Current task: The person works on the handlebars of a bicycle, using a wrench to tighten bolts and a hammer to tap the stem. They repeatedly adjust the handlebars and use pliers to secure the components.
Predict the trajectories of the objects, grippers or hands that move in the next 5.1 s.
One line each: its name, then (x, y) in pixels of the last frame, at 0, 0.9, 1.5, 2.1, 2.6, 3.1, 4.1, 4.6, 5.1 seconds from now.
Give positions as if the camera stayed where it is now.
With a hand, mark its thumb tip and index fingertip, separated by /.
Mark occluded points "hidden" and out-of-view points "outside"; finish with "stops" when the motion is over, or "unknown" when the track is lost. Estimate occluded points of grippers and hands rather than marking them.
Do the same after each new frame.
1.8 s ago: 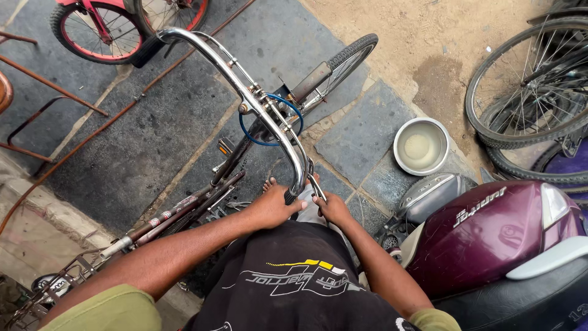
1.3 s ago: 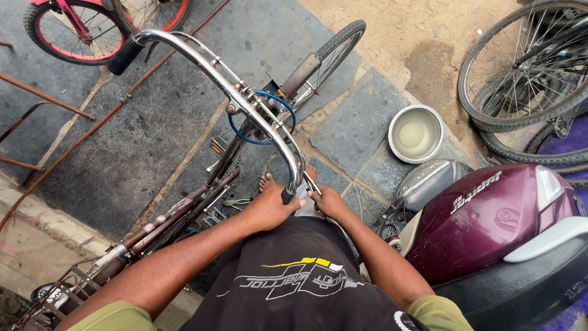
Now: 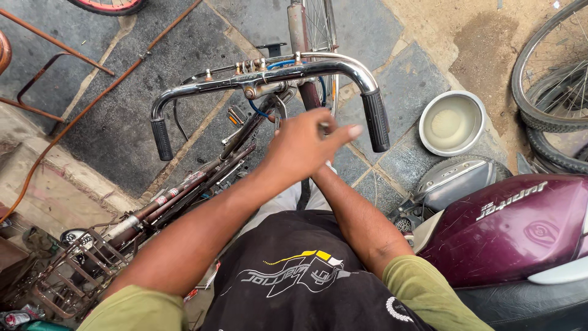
metal slip-joint pliers: hidden (282, 113) (268, 119) (314, 151) (298, 137) (297, 120) (305, 118) (299, 117) (299, 117)
small thin metal wrench: (323, 127) hidden hidden hidden (274, 127) hidden hidden hidden hidden
left hand: (341, 125)/(320, 124) (181, 111)/(172, 122) (187, 124)/(181, 134) (165, 167)/(173, 172) (289, 127)/(293, 128) (291, 104)/(295, 109) (290, 99)/(298, 97) stops
right hand: (301, 129)/(290, 122) (268, 126)/(269, 141) (255, 116)/(252, 130) (311, 163)/(308, 148) (298, 155)/(293, 147) (303, 141)/(298, 132) (310, 127)/(307, 141) (296, 133)/(299, 151) (291, 133)/(302, 148)

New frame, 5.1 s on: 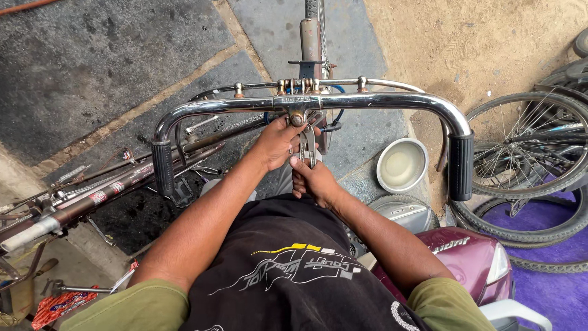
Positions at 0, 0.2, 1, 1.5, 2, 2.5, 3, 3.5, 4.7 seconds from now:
metal slip-joint pliers: (308, 143) (307, 143) (293, 149) (402, 185) (308, 209) (322, 194) (327, 191) (315, 173) (317, 143)
small thin metal wrench: hidden hidden hidden (236, 182) (286, 189) (296, 185) (307, 180) hidden hidden
left hand: (306, 125)/(313, 124) (313, 136)/(321, 138) (309, 136)/(304, 143) (247, 183)/(247, 182) (307, 203)/(308, 197) (298, 187)/(298, 183) (323, 187)/(325, 179) (309, 161)/(314, 151) (316, 124)/(325, 124)
right hand: (294, 157)/(302, 175) (290, 161)/(300, 175) (278, 148)/(274, 162) (382, 198)/(376, 201) (307, 236)/(298, 222) (323, 220)/(310, 209) (324, 211)/(313, 202) (316, 200)/(304, 191) (320, 172)/(312, 155)

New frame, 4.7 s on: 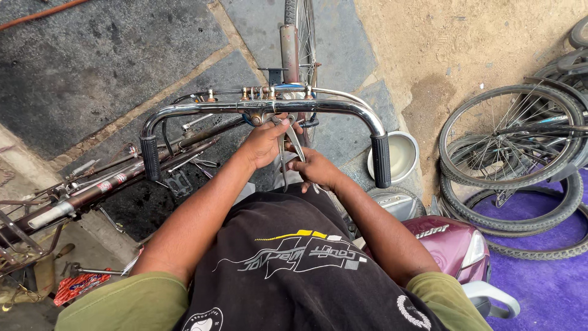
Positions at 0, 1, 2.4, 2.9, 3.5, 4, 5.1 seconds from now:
bicycle with chrome handlebars: (256, 118) (258, 118) (257, 109) (258, 115) (259, 114) (261, 114) (237, 111)
metal slip-joint pliers: (288, 138) (264, 132) (274, 134) (267, 132) (270, 132) (273, 140) (257, 132)
left hand: (286, 121)/(295, 121) (166, 127)/(148, 117) (156, 54)/(156, 38) (156, 51)/(157, 37) (156, 78)/(151, 70) (199, 57)/(195, 49) (287, 73)/(279, 71)
right hand: (290, 163)/(286, 148) (257, 139)/(246, 149) (267, 138)/(261, 151) (252, 128)/(251, 147) (258, 137)/(253, 151) (264, 144)/(254, 160) (242, 135)/(242, 152)

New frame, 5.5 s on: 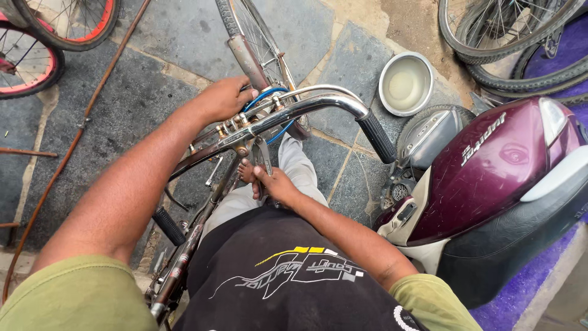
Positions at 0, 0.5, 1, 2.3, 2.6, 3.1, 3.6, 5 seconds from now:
bicycle with chrome handlebars: (242, 151) (243, 155) (243, 155) (238, 158) (244, 157) (239, 157) (244, 165) (239, 165)
metal slip-joint pliers: (261, 158) (282, 191) (325, 170) hidden (362, 118) (391, 88) (366, 210) (358, 207)
small thin metal wrench: (245, 86) (290, 179) (280, 193) hidden hidden hidden (97, 124) hidden
left hand: (256, 91)/(252, 83) (257, 173)/(277, 173) (271, 192)/(281, 185) (179, 215)/(160, 204) (180, 215)/(158, 202) (159, 194)/(138, 178) (128, 124)/(127, 136) (112, 99)/(105, 119)
right hand: (256, 169)/(254, 181) (303, 194)/(299, 176) (317, 187)/(320, 176) (287, 113)/(285, 104) (356, 131)/(357, 123) (376, 126)/(377, 125) (343, 205)/(347, 206) (329, 213)/(330, 213)

